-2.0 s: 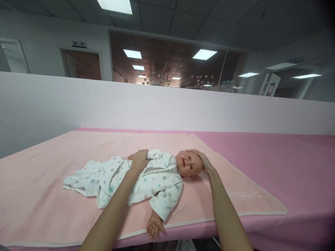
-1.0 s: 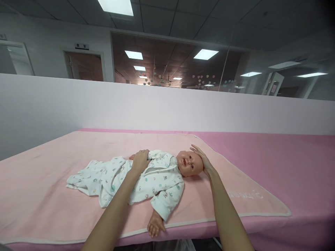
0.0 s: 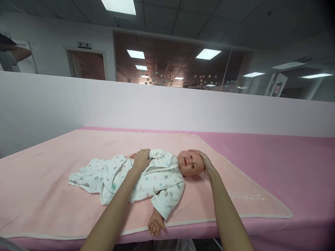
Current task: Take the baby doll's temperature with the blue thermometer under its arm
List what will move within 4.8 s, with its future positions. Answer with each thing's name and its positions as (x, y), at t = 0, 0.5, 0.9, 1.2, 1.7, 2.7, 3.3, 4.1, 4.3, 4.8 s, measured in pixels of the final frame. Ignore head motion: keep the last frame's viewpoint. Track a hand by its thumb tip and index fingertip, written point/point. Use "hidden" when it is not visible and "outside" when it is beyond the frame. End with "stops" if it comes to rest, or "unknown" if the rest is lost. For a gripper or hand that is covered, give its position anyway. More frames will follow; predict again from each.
left hand: (150, 159)/(151, 154) (150, 158)/(151, 154) (150, 158)/(151, 154) (150, 158)/(151, 154) (150, 158)/(151, 154) (152, 156)/(151, 150) (153, 156)/(153, 151) (153, 156)/(153, 152) (153, 156)/(153, 152) (160, 152)/(163, 150)
right hand: (195, 152)/(190, 151) (195, 151)/(192, 147) (195, 151)/(190, 151) (195, 151)/(191, 151) (195, 151)/(191, 150) (167, 164)/(168, 169) (167, 161)/(162, 159) (168, 158)/(164, 156) (172, 156)/(168, 154) (191, 151)/(192, 148)

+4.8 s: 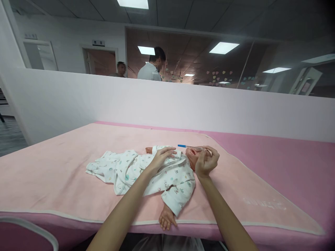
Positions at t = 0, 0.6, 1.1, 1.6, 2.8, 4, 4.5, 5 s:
blue-tipped glass thermometer: (192, 147) (177, 152) (174, 151) (172, 151) (174, 151) (212, 192) stops
white patterned baby onesie: (154, 178) (154, 178) (154, 178) (154, 178) (154, 178) (148, 170) stops
left hand: (171, 149)/(174, 148) (168, 147)/(169, 147) (162, 142)/(166, 145) (160, 142)/(165, 145) (160, 142)/(166, 145) (182, 159)/(183, 159) (179, 160)/(183, 158) (180, 158)/(184, 156)
right hand: (205, 151)/(206, 148) (192, 152)/(196, 149) (188, 152)/(189, 149) (187, 153)/(188, 150) (188, 152)/(189, 150) (221, 207)/(221, 202) unknown

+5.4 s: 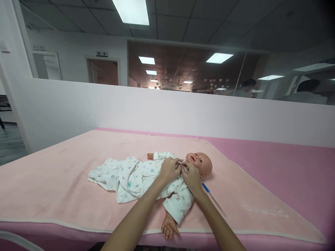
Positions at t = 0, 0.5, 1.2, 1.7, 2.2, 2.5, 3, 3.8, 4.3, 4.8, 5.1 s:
white patterned baby onesie: (150, 176) (149, 175) (149, 175) (149, 175) (149, 176) (149, 175) (146, 176) (144, 177) (143, 178) (143, 177) (140, 177)
left hand: (179, 165)/(182, 162) (180, 166)/(183, 162) (179, 166)/(183, 162) (179, 167)/(182, 163) (178, 165)/(182, 162) (178, 165)/(182, 164) (175, 169)/(177, 165) (167, 170)/(170, 170) (166, 170)/(169, 170) (167, 168)/(169, 170) (162, 166)/(165, 167)
right hand: (183, 165)/(180, 164) (185, 166)/(181, 163) (185, 165)/(182, 163) (184, 166)/(182, 160) (185, 166)/(182, 161) (184, 165)/(182, 164) (182, 168)/(178, 165) (173, 168)/(170, 168) (173, 167)/(171, 168) (170, 171)/(170, 167) (172, 170)/(170, 167)

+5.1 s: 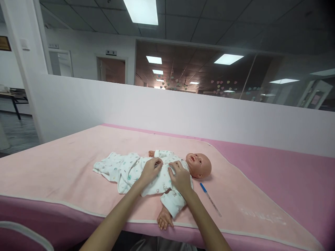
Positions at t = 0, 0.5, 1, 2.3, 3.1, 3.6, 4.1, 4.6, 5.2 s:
white patterned baby onesie: (141, 172) (144, 178) stops
left hand: (162, 164)/(165, 165) (153, 171)/(157, 168) (152, 169)/(155, 171) (152, 170)/(154, 170) (153, 170)/(155, 167) stops
right hand: (171, 168)/(169, 165) (160, 167)/(158, 168) stops

